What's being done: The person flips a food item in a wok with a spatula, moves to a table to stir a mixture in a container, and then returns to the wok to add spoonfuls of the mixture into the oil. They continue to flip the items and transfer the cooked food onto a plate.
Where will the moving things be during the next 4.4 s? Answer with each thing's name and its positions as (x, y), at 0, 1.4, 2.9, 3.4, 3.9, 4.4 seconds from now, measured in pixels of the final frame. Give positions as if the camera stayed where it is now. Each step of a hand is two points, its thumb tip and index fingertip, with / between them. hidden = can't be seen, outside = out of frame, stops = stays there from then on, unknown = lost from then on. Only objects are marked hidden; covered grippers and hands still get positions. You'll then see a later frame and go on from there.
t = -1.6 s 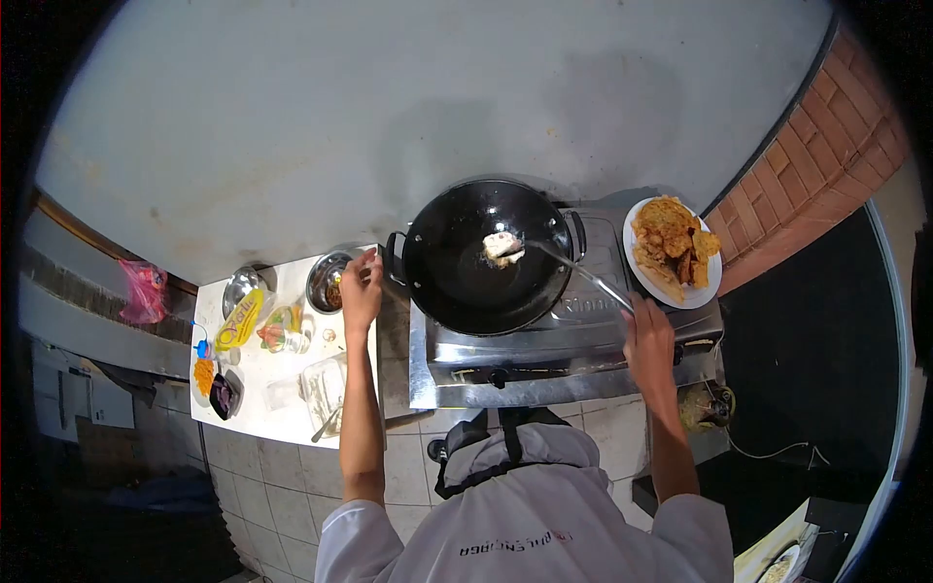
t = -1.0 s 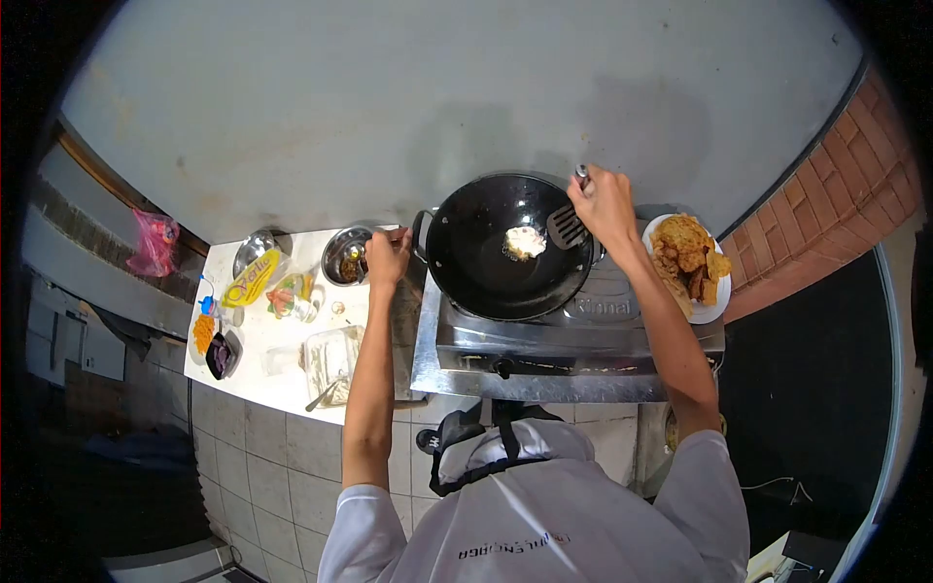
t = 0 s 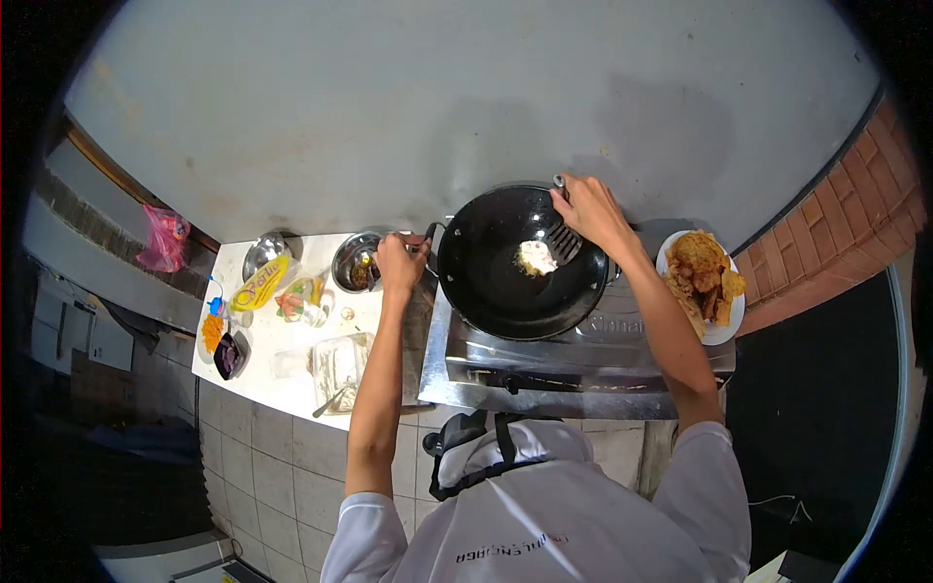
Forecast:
slotted metal spatula: (563, 227) (567, 229) (574, 250) (581, 261) (581, 256) (582, 248)
left hand: (428, 242)/(420, 241) (428, 242)/(420, 240) (420, 239)/(415, 237) (409, 264)/(408, 261) (418, 261)/(413, 258) (385, 244)/(381, 240)
right hand: (556, 192)/(567, 190) (561, 201)/(571, 200) (581, 224)/(592, 230) (588, 225)/(598, 232) (590, 220)/(601, 229) (597, 223)/(606, 235)

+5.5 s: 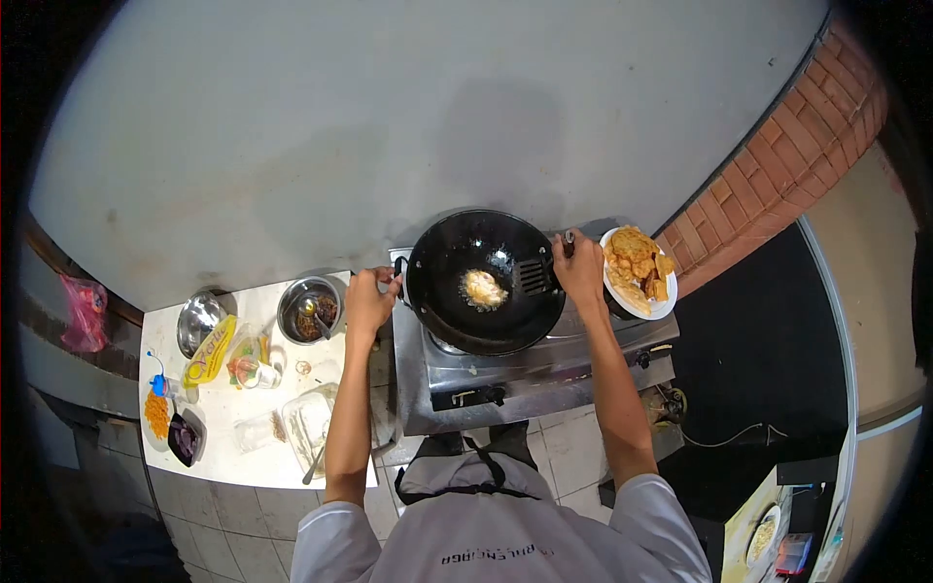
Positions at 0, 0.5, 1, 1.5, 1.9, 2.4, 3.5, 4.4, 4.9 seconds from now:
slotted metal spatula: (551, 265) (533, 270) (544, 270) (537, 272) (533, 273) (543, 265) (552, 249) (526, 272) (531, 273)
left hand: (399, 278)/(390, 271) (398, 283)/(391, 273) (397, 283)/(390, 275) (398, 284)/(393, 276) (388, 276)/(383, 271) (387, 279)/(381, 278) (393, 286)/(382, 285) (410, 317)/(399, 311) (408, 340)/(395, 333)
right hand: (558, 236)/(564, 246) (547, 241)/(555, 247) (555, 240)/(561, 249) (550, 241)/(557, 250) (544, 247)/(553, 255) (547, 241)/(556, 249) (565, 223)/(570, 234) (533, 238)/(542, 249) (540, 242)/(545, 251)

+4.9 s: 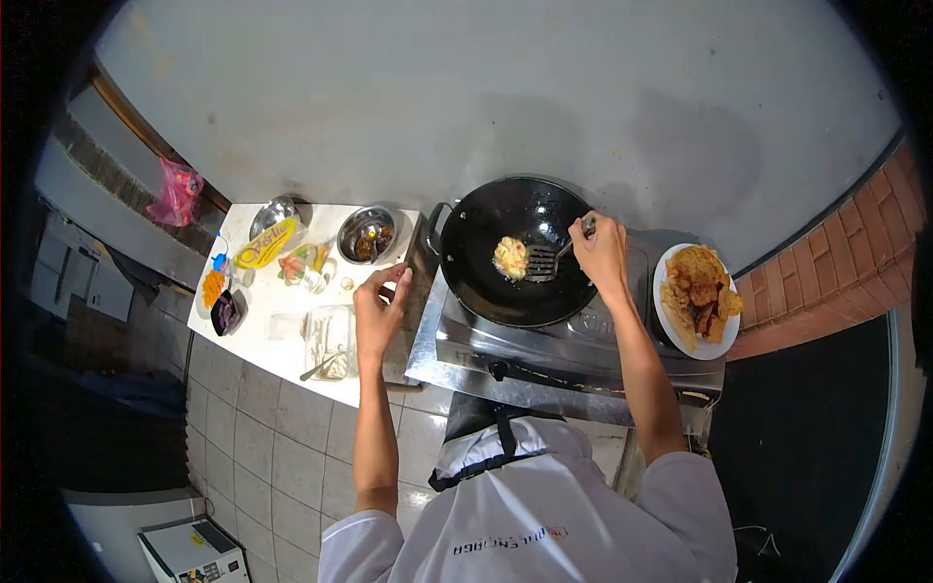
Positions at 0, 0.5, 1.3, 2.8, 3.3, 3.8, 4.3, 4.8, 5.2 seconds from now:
slotted metal spatula: (560, 252) (568, 250) (574, 247) (560, 253) (552, 256) (554, 252) (562, 245) (520, 214) (556, 240)
left hand: (408, 274)/(404, 265) (413, 279)/(408, 269) (419, 286)/(415, 277) (433, 216)/(428, 213) (436, 211)/(426, 213) (436, 210)/(426, 215) (436, 207)/(424, 213) (385, 178)/(378, 189) (404, 197)/(397, 205)
right hand: (577, 221)/(583, 234) (588, 215)/(595, 228) (584, 214)/(591, 227) (581, 210)/(586, 230) (580, 220)/(584, 239) (578, 222)/(583, 242) (583, 209)/(588, 226) (520, 175)/(531, 179) (589, 210)/(585, 228)

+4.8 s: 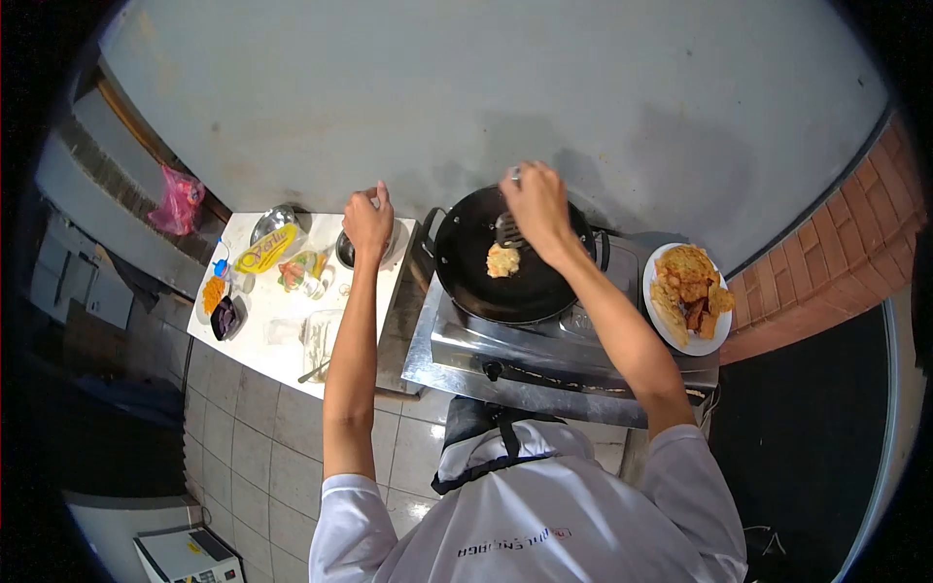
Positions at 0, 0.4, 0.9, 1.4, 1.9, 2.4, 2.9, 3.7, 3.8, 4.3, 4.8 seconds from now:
slotted metal spatula: (510, 214) (546, 240) (543, 255) (553, 254) (570, 254) (577, 297) (589, 316) stops
left hand: (382, 183)/(376, 194) (400, 202)/(393, 210) (414, 218)/(407, 221) (420, 221)/(414, 218) (406, 222)/(398, 223) (410, 230)/(406, 225) (418, 233)/(414, 231) stops
right hand: (509, 176)/(519, 180) (576, 209)/(573, 227) (563, 235)/(565, 253) (582, 237)/(578, 244) (590, 265)/(586, 255) (607, 331)/(603, 312) (619, 351)/(618, 335) (616, 353)/(620, 338) (614, 352)/(618, 337) (611, 354)/(618, 335) (612, 358)/(626, 333)

